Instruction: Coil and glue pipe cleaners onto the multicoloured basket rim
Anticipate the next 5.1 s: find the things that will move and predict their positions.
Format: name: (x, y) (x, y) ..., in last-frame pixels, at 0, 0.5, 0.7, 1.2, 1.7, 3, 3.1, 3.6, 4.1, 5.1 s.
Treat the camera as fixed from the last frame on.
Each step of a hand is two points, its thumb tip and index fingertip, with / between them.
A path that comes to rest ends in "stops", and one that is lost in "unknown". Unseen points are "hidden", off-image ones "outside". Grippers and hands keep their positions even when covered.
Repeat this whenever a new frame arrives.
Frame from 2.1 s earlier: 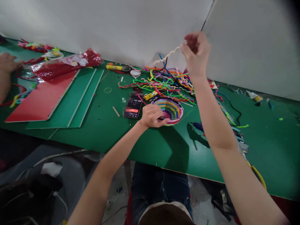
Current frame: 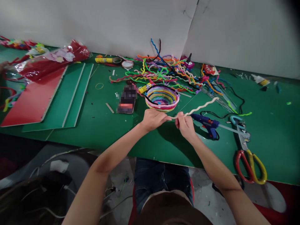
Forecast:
cream pipe cleaner: (192, 111) (195, 111) (201, 115) (190, 111) (185, 114) (186, 115) (187, 116) (192, 119) (203, 131) (196, 135)
left hand: (171, 119)/(164, 119) (172, 114)/(163, 125) (176, 120)/(165, 130) (178, 126)/(173, 126) (174, 123)/(173, 121) (178, 123)/(175, 132) (179, 127)/(176, 134) (177, 127)/(174, 136) (176, 136)/(169, 146) (171, 142)/(163, 152)
right hand: (179, 111)/(177, 126) (183, 112)/(180, 126) (186, 117)/(181, 127) (183, 112)/(184, 125) (174, 117)/(181, 129) (182, 115)/(182, 128) (185, 111)/(185, 126) (192, 112)/(190, 126) unknown

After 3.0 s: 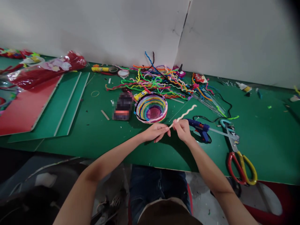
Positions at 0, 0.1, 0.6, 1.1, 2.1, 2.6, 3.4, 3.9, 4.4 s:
cream pipe cleaner: (179, 119) (179, 121) (184, 123) (194, 135) (187, 138) (174, 139) (164, 133) (144, 133) (158, 142)
left hand: (171, 128)/(170, 136) (172, 131)/(170, 139) (170, 131)/(168, 140) (169, 140)/(163, 150) (164, 146)/(158, 156) (154, 146)/(151, 156) (144, 138)/(143, 140) (138, 140)/(135, 147) (156, 144)/(154, 147)
right hand: (175, 120)/(176, 132) (177, 117)/(178, 130) (183, 117)/(183, 131) unknown

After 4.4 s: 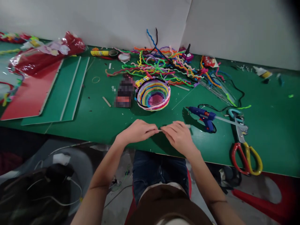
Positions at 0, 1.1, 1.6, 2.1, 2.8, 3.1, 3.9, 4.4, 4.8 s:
multicoloured coiled basket: (153, 94) (153, 94) (163, 95) (159, 97) (159, 97) (160, 97) (159, 97) (159, 96) (159, 100)
cream pipe cleaner: (160, 130) (196, 130) (196, 130) (196, 130) (196, 130) (196, 130) (196, 130) (193, 128) (184, 115)
blue hot glue gun: (204, 115) (204, 115) (217, 98) (184, 76) (177, 98) (177, 98) (196, 101) stops
left hand: (158, 131)/(155, 134) (150, 112)/(152, 104) (160, 104)/(160, 99) (156, 99)/(149, 103) (158, 102)/(149, 107) (159, 102)/(149, 107) (157, 101)/(148, 106) (156, 100)/(148, 104) (157, 106)/(148, 108)
right hand: (164, 133)/(160, 131) (206, 128)/(214, 128) (202, 109)/(202, 109) (178, 98)/(181, 97) (175, 111)/(184, 117) (176, 112)/(185, 118) (191, 106)/(198, 105) (187, 124)/(189, 121) (179, 115)/(178, 116)

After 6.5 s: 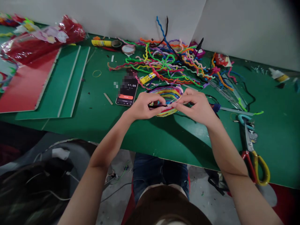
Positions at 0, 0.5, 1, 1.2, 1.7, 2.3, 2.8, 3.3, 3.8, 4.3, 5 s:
multicoloured coiled basket: (166, 101) (166, 101) (167, 101) (166, 102) (166, 102) (164, 100) (162, 109) (161, 107) (160, 106) (159, 108) (160, 109)
cream pipe cleaner: (173, 104) (170, 106) (169, 106) (169, 106) (169, 105) (171, 103) (170, 106) (167, 101) (166, 101) (164, 105) (170, 107)
left hand: (166, 109)/(164, 107) (166, 109)/(164, 108) (166, 110)/(163, 107) (167, 110)/(162, 106) (167, 108)/(166, 107) (164, 107)/(164, 105) (157, 110)/(158, 108) (152, 100)/(159, 94) (151, 100)/(156, 91) (158, 99)/(161, 100) (164, 106)/(160, 108)
right hand: (172, 104)/(175, 108) (171, 103)/(176, 108) (171, 103)/(175, 107) (170, 104)/(175, 108) (169, 104)/(174, 110) (173, 103)/(174, 102) (177, 102)/(173, 102) (172, 101)/(171, 105) (171, 100)/(172, 104) (167, 105)/(168, 108) (166, 109)/(168, 106)

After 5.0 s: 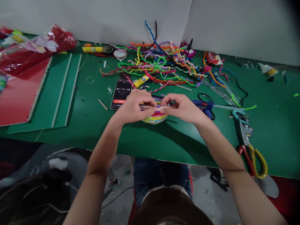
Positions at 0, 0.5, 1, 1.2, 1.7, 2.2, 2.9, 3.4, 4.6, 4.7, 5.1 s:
multicoloured coiled basket: (154, 111) (157, 108) (158, 110) (159, 111) (161, 112) (161, 112) (161, 112) (160, 111) stops
cream pipe cleaner: (162, 109) (172, 120) (176, 118) (176, 125) (177, 123) (170, 130) (171, 127) (177, 125) (165, 109) stops
blue hot glue gun: (202, 104) (202, 104) (200, 106) (201, 104) (215, 112) (194, 130) (191, 127) (215, 119) (210, 110) stops
left hand: (157, 108)/(154, 110) (156, 108)/(153, 112) (158, 111)/(153, 115) (156, 115)/(152, 118) (154, 115)/(150, 119) (154, 113)/(149, 116) (154, 113)/(149, 115) (152, 111)/(148, 113) (153, 107)/(151, 111) stops
right hand: (159, 111)/(161, 108) (178, 131)/(172, 128) (196, 112)/(201, 111) (196, 109)/(200, 109) (195, 114)/(198, 116) (183, 129)/(186, 131) (181, 128)/(187, 132) (198, 118)/(205, 121) (169, 108)/(168, 111) (169, 107)/(168, 109) (168, 108)/(169, 102)

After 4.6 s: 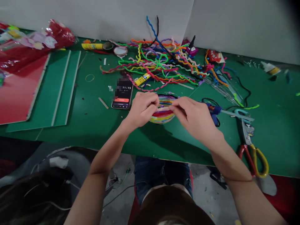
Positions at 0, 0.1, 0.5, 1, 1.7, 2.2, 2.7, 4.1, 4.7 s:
multicoloured coiled basket: (162, 109) (161, 109) (161, 109) (159, 109) (162, 104) (163, 105) (163, 105) (159, 102) (158, 101)
cream pipe cleaner: (167, 108) (166, 108) (166, 108) (168, 107) (172, 97) (168, 100) (168, 101) (166, 99) (164, 98)
left hand: (155, 106)/(153, 110) (155, 106)/(153, 110) (155, 106)/(153, 110) (150, 99)/(156, 105) (163, 102)/(158, 93) (165, 102)/(155, 97) (166, 104)/(153, 99) (158, 100)/(149, 96) (154, 98)/(151, 93)
right hand: (172, 107)/(170, 110) (172, 105)/(171, 108) (171, 107)/(171, 101) (171, 106)/(173, 108) (176, 97)/(176, 101) (171, 100)/(173, 104) (171, 100)/(174, 105) (172, 100)/(167, 101) (168, 99)/(167, 101)

